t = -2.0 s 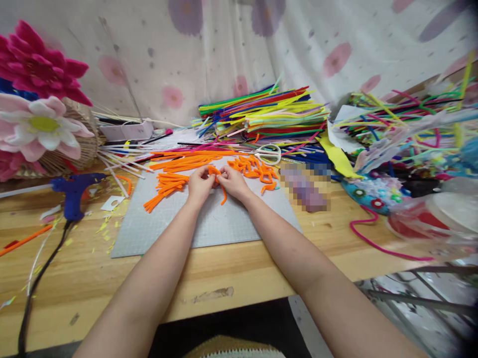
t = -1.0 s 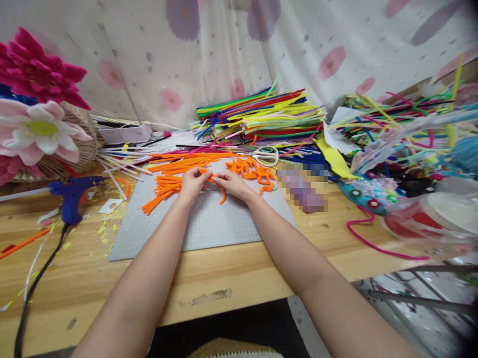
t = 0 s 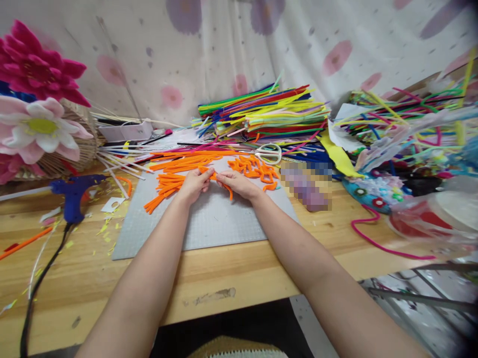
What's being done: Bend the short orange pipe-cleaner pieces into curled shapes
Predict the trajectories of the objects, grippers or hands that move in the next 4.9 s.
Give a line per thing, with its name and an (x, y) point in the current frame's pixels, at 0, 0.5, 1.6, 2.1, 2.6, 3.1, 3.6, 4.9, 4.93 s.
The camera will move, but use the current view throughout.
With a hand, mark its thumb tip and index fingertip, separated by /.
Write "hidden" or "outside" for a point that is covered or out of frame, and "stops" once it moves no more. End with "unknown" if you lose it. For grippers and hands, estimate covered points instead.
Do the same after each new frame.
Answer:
left hand: (218, 168)/(210, 176) (215, 166)/(213, 172) (219, 166)/(219, 172) (217, 166)/(218, 169) (219, 167)/(222, 169) (215, 165)/(220, 168) (215, 168)/(220, 172) (215, 166)/(215, 175) (215, 166)/(214, 175)
right hand: (215, 176)/(223, 186) (212, 182)/(210, 188) (209, 176)/(214, 186) (209, 180)/(209, 187) (212, 180)/(210, 186) (213, 179)/(211, 185) (210, 183)/(211, 189) (210, 179)/(217, 187) (210, 179)/(217, 188)

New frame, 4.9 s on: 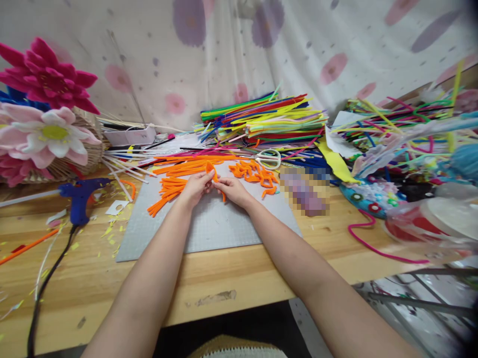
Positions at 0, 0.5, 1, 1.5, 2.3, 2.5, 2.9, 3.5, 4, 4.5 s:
orange pipe-cleaner petal with stem: (214, 177) (214, 172) (208, 165) (211, 169) (211, 164) (212, 168) (214, 171) (223, 172) (223, 172) (222, 176)
left hand: (217, 171)/(216, 180) (220, 177)/(223, 175) (210, 165)/(215, 171) (216, 167)/(217, 174) (215, 170)/(219, 173) (215, 174)/(218, 181) (217, 177)/(218, 180) (219, 179)/(221, 180) (192, 162)/(192, 168) (170, 183)/(166, 185)
right hand: (213, 184)/(219, 192) (214, 181)/(214, 186) (212, 181)/(211, 188) (214, 184)/(212, 189) (210, 187)/(211, 191) (216, 185)/(215, 190) (216, 185)/(216, 191) (220, 182)/(223, 189) (216, 179)/(222, 189) (221, 174)/(226, 184)

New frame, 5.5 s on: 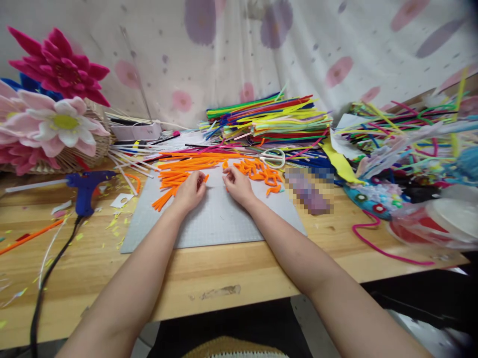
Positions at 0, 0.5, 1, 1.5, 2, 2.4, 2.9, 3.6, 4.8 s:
long orange pipe cleaner: hidden hidden (197, 149) (196, 141) (201, 161) (207, 161) (208, 163) (210, 172) (220, 177)
short orange pipe-cleaner piece: (205, 180) (197, 181) (194, 177) (199, 184) stops
left hand: (205, 183)/(206, 178) (195, 187)/(199, 174) (195, 183)/(196, 173) (189, 175)/(189, 161) (177, 170)/(184, 173) (198, 175)/(191, 164) (183, 169)/(189, 172) (215, 187)/(221, 189) (216, 187)/(220, 195)
right hand: (224, 178)/(222, 174) (213, 152)/(209, 153) (213, 152)/(210, 147) (220, 133)/(217, 134) (224, 162)/(220, 160) (228, 166)/(223, 163) (231, 159)/(231, 161) (211, 180)/(215, 183) (218, 184)/(212, 182)

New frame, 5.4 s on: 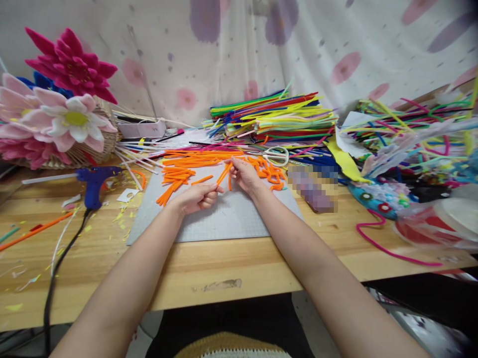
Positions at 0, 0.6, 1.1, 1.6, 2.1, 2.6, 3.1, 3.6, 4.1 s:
long orange pipe cleaner: (223, 175) (223, 176) (213, 182) (197, 183) (212, 149) (208, 176) (217, 171) (212, 180) (213, 180)
short orange pipe-cleaner piece: (202, 180) (202, 180) (202, 180) (202, 180) (205, 181) (188, 173) (189, 174) (187, 169) (197, 170)
left hand: (218, 185)/(221, 192) (218, 186)/(221, 192) (214, 183)/(221, 186) (196, 176)/(193, 178) (205, 183)/(203, 183) (192, 174)/(187, 173) (192, 175)/(188, 173) (192, 174)/(188, 172) (201, 177)/(196, 174)
right hand: (230, 157)/(226, 163) (229, 161)/(227, 164) (228, 162)/(225, 164) (216, 183)/(216, 183) (228, 170)/(229, 166) (227, 184)/(227, 181) (227, 179)/(233, 183) (226, 188)/(233, 189) (219, 186)/(225, 189)

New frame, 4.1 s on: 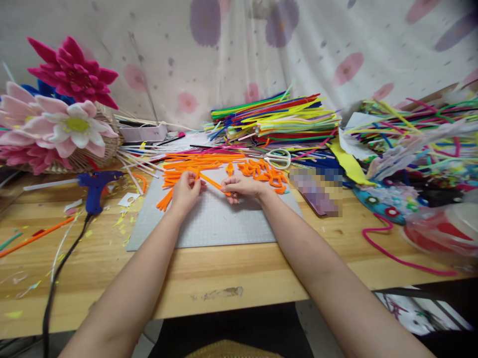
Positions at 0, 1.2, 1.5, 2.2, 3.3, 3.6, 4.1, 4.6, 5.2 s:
long orange pipe cleaner: (214, 184) (230, 157) (240, 162) (247, 160) (229, 184) (227, 194) (224, 201) (230, 197) (227, 199)
short orange pipe-cleaner piece: (198, 174) (221, 184) (221, 183) (226, 184) hidden hidden hidden hidden hidden
short orange pipe-cleaner piece: hidden hidden hidden hidden hidden hidden (176, 177) (186, 177) (196, 177)
left hand: (202, 181)/(197, 178) (217, 185)/(221, 187) (219, 186)/(220, 192) (224, 187)/(225, 186) (193, 177)/(193, 174) (181, 185)/(180, 184) (176, 173)/(175, 170) (191, 183)/(188, 174) (197, 183)/(197, 171)
right hand: (220, 191)/(225, 194) (226, 163)/(226, 168) (234, 161)/(239, 167) (243, 153)/(249, 160) (223, 165)/(228, 164) (218, 178)/(219, 172) (213, 191)/(213, 187) (218, 193)/(218, 192) (215, 192)/(217, 190)

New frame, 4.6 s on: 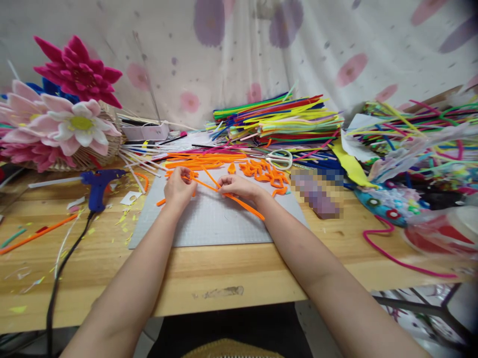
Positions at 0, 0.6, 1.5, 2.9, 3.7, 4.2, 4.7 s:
long orange pipe cleaner: (232, 197) (229, 199) (222, 187) (251, 164) (251, 165) (238, 167) (240, 157)
short orange pipe-cleaner piece: (188, 176) (197, 176) (217, 184) (232, 196) (237, 187) (230, 183) (231, 178)
left hand: (193, 182)/(190, 174) (199, 183)/(199, 170) (222, 184)/(221, 173) (230, 192)/(229, 194) (236, 189)/(235, 194) (228, 185)/(229, 192) (230, 184)/(234, 192)
right hand: (220, 193)/(220, 191) (216, 192)/(218, 190) (218, 170)/(222, 175) (250, 157)/(252, 162) (260, 144)/(257, 150) (239, 147)/(241, 145) (241, 139)/(242, 138)

